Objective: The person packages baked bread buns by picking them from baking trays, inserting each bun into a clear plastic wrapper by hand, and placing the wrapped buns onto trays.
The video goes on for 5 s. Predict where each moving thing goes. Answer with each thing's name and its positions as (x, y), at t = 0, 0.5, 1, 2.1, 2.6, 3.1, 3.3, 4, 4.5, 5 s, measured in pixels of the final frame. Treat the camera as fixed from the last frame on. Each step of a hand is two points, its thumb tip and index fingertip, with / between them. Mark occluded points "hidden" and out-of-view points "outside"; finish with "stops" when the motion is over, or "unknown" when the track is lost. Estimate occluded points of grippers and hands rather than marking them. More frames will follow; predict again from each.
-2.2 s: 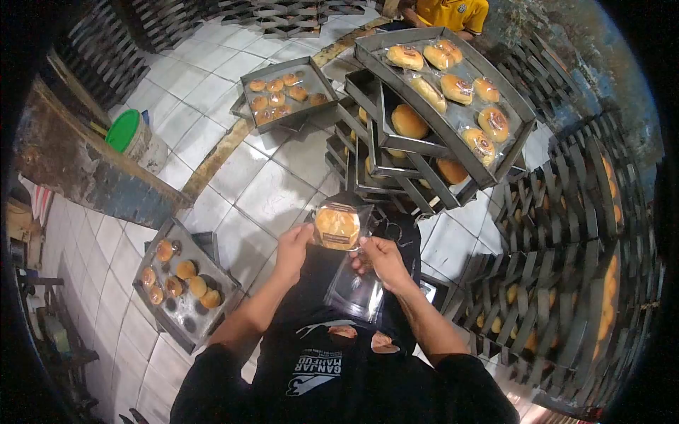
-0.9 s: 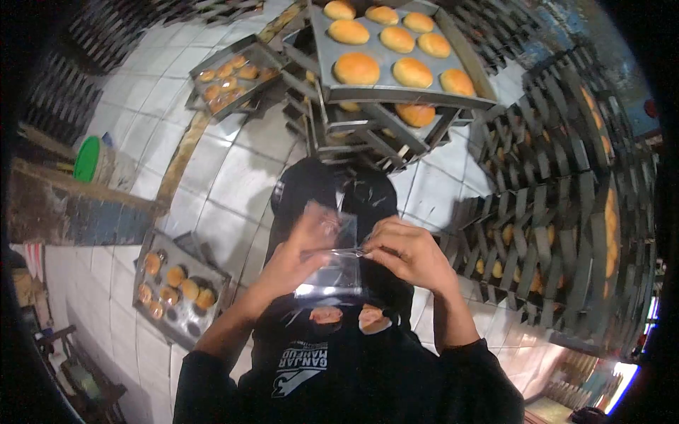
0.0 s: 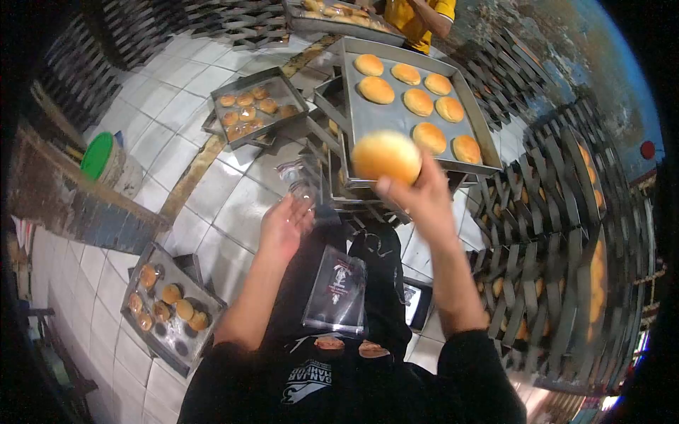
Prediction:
golden bread bun: (386, 158) (318, 224) (313, 196) (322, 224) (387, 142) (386, 133) stops
golden bread bun: (429, 138) (429, 138) (429, 138) (429, 138) (429, 138) (429, 138) (429, 138) (426, 141) (327, 229) (313, 200)
clear printed plastic wrapper: (300, 182) (308, 195) (313, 194) (322, 226) (384, 141) (386, 130) stops
clear printed plastic wrapper: hidden hidden hidden hidden hidden (354, 287) (331, 247) (305, 184) (313, 202) (323, 207)
left hand: (291, 196)/(298, 196) (305, 201)/(327, 200) (296, 191)/(324, 183) (283, 206)/(288, 220) (336, 209)/(336, 193) (348, 304)/(352, 290) (324, 265)/(329, 264) (297, 196)/(305, 198) (311, 207)/(331, 205) (303, 202)/(321, 193)
right hand: (377, 181)/(391, 148) (330, 265)/(329, 237) (335, 236)/(327, 216) (353, 199)/(357, 221) (402, 197)/(413, 185) (389, 310)/(386, 298) (422, 233)/(424, 207) (416, 155)/(420, 134) (339, 247)/(339, 228) (332, 233)/(323, 212)

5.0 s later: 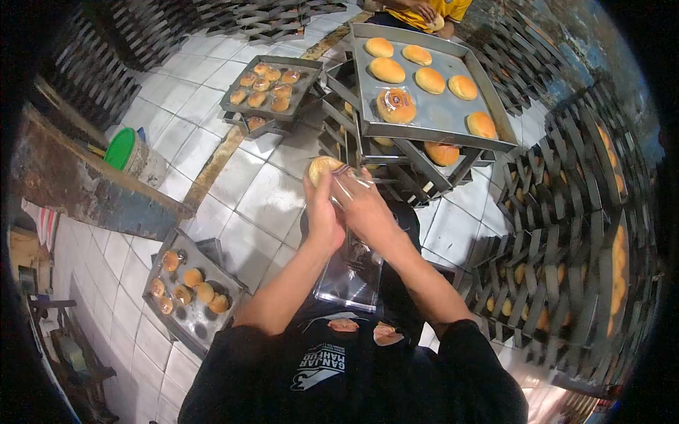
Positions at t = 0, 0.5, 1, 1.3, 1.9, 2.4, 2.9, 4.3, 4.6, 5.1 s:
golden bread bun: (325, 172) (321, 205) (340, 228) (334, 222) (440, 109) stops
golden bread bun: (482, 126) (482, 126) (482, 126) (482, 126) (482, 126) (482, 126) (482, 126) (375, 199) (327, 192) (335, 176)
clear printed plastic wrapper: (337, 182) (325, 208) (341, 217) (334, 222) (439, 107) stops
clear printed plastic wrapper: hidden hidden hidden hidden hidden (372, 247) (385, 265) (348, 174) (316, 167) (337, 174)
left hand: (313, 172)/(331, 164) (289, 187)/(322, 185) (313, 183)/(323, 191) (304, 220)/(308, 229) (346, 251)/(355, 234) (340, 266)/(341, 254) (365, 259)/(357, 219) (341, 161)/(363, 168) (312, 182)/(335, 179) (293, 158)/(337, 153)
right hand: (342, 202)/(331, 180) (348, 224)/(358, 204) (353, 184)/(358, 195) (360, 230)/(361, 244) (392, 247)/(401, 226) (398, 238)/(396, 235) (409, 247)/(402, 247) (383, 215)/(386, 201) (333, 226)/(330, 196) (348, 211)/(335, 195)

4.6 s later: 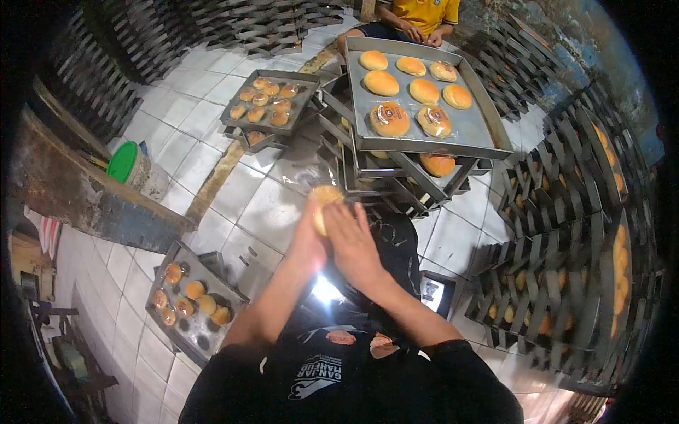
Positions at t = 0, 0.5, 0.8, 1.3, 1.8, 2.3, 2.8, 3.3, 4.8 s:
golden bread bun: (325, 207) (332, 191) (322, 190) (329, 189) (333, 232) (344, 219) (387, 205) (480, 121) (480, 121)
clear printed plastic wrapper: (314, 182) (336, 189) (329, 194) (332, 194) (335, 229) (345, 217) (385, 205) (480, 120) (480, 120)
clear printed plastic wrapper: (248, 257) (248, 257) (248, 257) (248, 257) (248, 257) (248, 257) (248, 257) (248, 257) (372, 185)
left hand: (309, 197)/(332, 194) (290, 174)/(333, 169) (281, 183)/(326, 176) (291, 179)/(326, 173) (308, 202)/(324, 200) (299, 192)/(306, 206) (339, 201)/(345, 198) (265, 275)/(257, 274) (365, 209)/(377, 194)
right hand: (330, 239)/(326, 211) (343, 225)/(330, 210) (337, 232)/(324, 220) (324, 243)/(337, 244) (351, 223)/(354, 214) (366, 183)/(371, 204) (391, 219)/(406, 191) (399, 242)/(409, 222) (410, 193)/(423, 173)

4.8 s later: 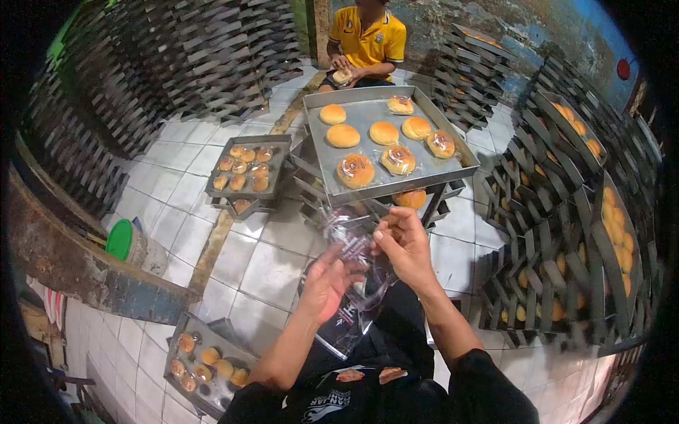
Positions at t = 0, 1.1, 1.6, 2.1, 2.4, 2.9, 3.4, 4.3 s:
golden bread bun: (342, 136) (329, 223) (308, 260) (301, 250) (311, 253) (299, 244) (327, 275) (331, 269)
clear printed plastic wrapper: (348, 233) (297, 222) (300, 232) (298, 230) (304, 239) (302, 247) (328, 271) (332, 270)
left hand: (338, 258)/(348, 243) (284, 226)/(291, 229) (291, 246)/(307, 240) (274, 238)/(298, 227) (297, 240)/(312, 233) (267, 245)/(290, 234) (295, 253)/(308, 254) (297, 273)/(302, 278)
right hand: (375, 235)/(384, 215) (323, 245)/(329, 211) (316, 293)/(305, 269) (314, 270)/(296, 251) (315, 266)/(304, 249) (327, 353)/(330, 347) (329, 245)/(337, 253) (341, 271)/(340, 274)

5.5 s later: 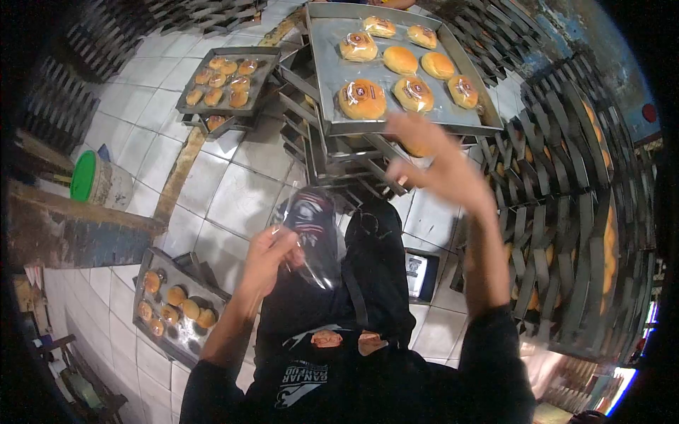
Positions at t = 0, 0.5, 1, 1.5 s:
golden bread bun: (400, 60) (396, 60) (313, 219) (297, 199)
thin stack of clear wrappers: (312, 235) (295, 204) (299, 163) (304, 205)
left hand: (292, 235)/(299, 242) (273, 208)/(289, 213) (281, 162)/(291, 165) (292, 215)/(309, 199)
right hand: (393, 159)/(395, 119) (388, 63)/(401, 47) (325, 231)/(328, 215) (308, 233)/(298, 205)

